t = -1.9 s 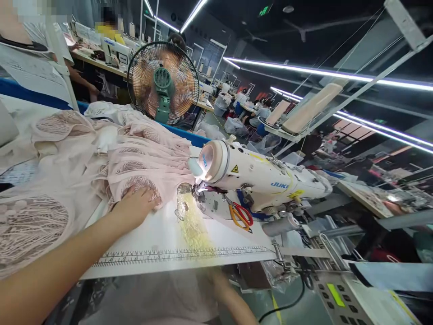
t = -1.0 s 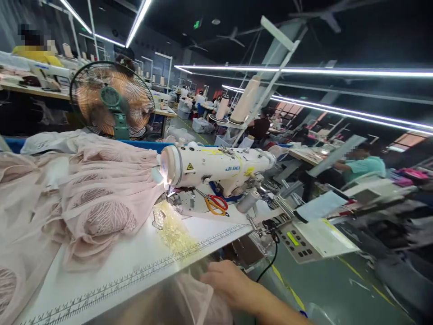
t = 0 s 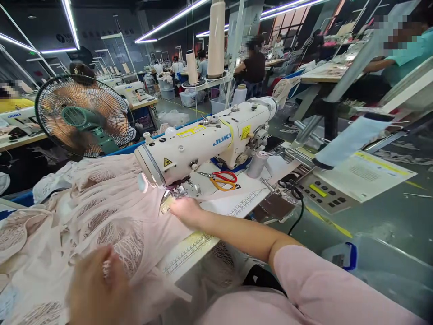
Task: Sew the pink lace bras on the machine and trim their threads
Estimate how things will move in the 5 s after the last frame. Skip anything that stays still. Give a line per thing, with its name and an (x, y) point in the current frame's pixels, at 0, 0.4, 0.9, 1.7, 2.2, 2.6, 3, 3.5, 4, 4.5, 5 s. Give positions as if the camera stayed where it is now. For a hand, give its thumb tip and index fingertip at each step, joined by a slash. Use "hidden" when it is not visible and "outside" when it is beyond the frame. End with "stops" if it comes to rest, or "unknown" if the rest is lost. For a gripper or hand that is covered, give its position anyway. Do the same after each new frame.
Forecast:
pink lace bra piece: (129, 248) (124, 249) (116, 242) (116, 233) (120, 233) (116, 227) (114, 225) (115, 222) (115, 220) (113, 219) hidden
left hand: (141, 270)/(143, 242) (177, 225)/(175, 213) (179, 208)/(173, 200) (176, 206)/(172, 196) (174, 221)/(183, 211) (172, 217)/(181, 211) (168, 213)/(178, 210) (162, 214)/(176, 210) stops
right hand: (174, 211)/(174, 213) (185, 218)/(186, 217) (194, 235)/(189, 227) (188, 233)/(185, 223) (186, 234)/(182, 224) (186, 233)/(182, 223) (186, 232)/(183, 224) stops

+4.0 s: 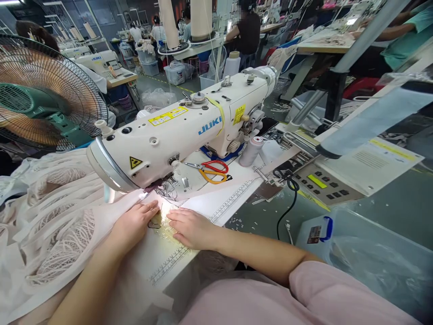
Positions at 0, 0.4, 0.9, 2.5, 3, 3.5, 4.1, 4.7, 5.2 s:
pink lace bra piece: (71, 246) (70, 243) hidden (46, 276) stops
pink lace bra piece: hidden hidden hidden (109, 310) (125, 279) (137, 258) (140, 266) (136, 266) (133, 264)
right hand: (173, 236)/(169, 227) (173, 236)/(169, 227) (173, 238)/(168, 230) (173, 241)/(178, 241) (163, 226)/(160, 224) (154, 231)/(149, 222) (169, 235)/(161, 225) (169, 240)/(164, 236) (169, 238)/(163, 234)

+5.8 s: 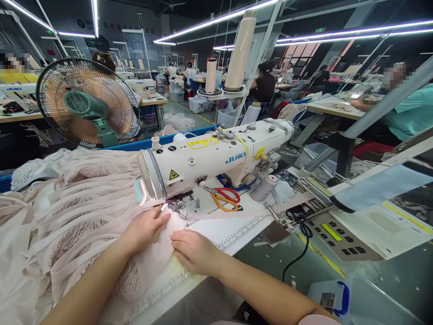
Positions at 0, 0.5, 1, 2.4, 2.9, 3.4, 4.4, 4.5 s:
pink lace bra piece: (135, 271) (133, 267) (107, 270) (89, 260) (91, 255) (106, 257) (94, 257) (94, 257)
left hand: (162, 224)/(169, 216) (159, 219)/(167, 212) (171, 239)/(177, 227) (159, 224)/(168, 223) (161, 221)/(166, 220) (139, 262)/(149, 245) outside outside
right hand: (176, 254)/(170, 249) (170, 251)/(166, 244) (181, 239)/(174, 233) (180, 242)/(175, 239) (181, 242)/(175, 238) (189, 275)/(179, 270) outside outside

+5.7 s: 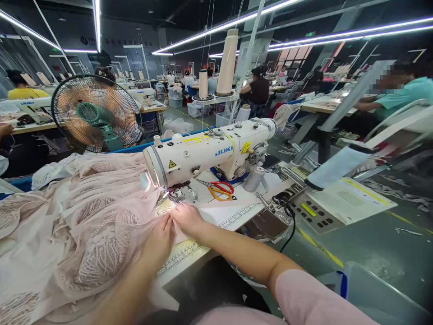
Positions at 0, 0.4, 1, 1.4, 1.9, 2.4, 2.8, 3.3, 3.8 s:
pink lace bra piece: (108, 255) (110, 243) (108, 235) (112, 232) (111, 230) (110, 226) (108, 223) (106, 222) (104, 228)
left hand: (174, 229)/(176, 219) (174, 216)/(174, 206) (172, 211)/(172, 203) (168, 223)/(176, 214) (164, 218)/(173, 212) (159, 214)/(171, 210) (160, 211)/(171, 207) (157, 206)/(166, 204) (134, 241)/(140, 225)
right hand: (174, 216)/(175, 218) (189, 234)/(185, 230) (183, 233)/(181, 226) (177, 228)/(176, 223) (179, 229)/(176, 224) (179, 230)/(177, 225) (179, 231)/(177, 225) (178, 230)/(176, 226) (152, 294)/(153, 287)

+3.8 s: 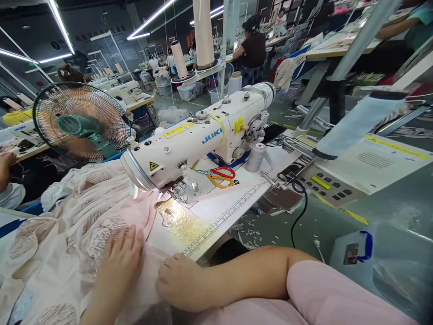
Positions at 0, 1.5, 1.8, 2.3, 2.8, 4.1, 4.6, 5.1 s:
pink lace bra piece: (108, 242) (111, 232) stops
pink lace bra piece: hidden (155, 277) (161, 263) (157, 268) (155, 265) (153, 259) (153, 255) (153, 250)
right hand: (164, 296)/(165, 289) (167, 247)/(163, 229) (167, 237)/(160, 224) (168, 231)/(164, 220) (181, 231)/(176, 222) (180, 231)/(174, 216) stops

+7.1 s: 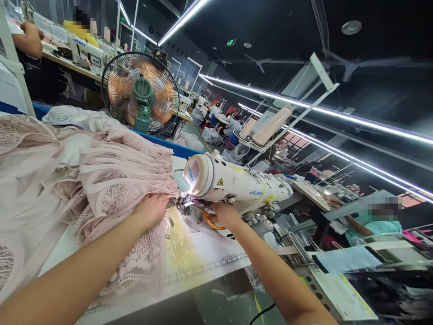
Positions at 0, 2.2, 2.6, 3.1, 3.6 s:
red and orange scissors: (209, 216) outside outside outside outside
pink lace bra piece: (139, 253) outside outside outside outside
left hand: (165, 208)/(170, 199) outside outside outside outside
right hand: (209, 215)/(211, 212) outside outside outside outside

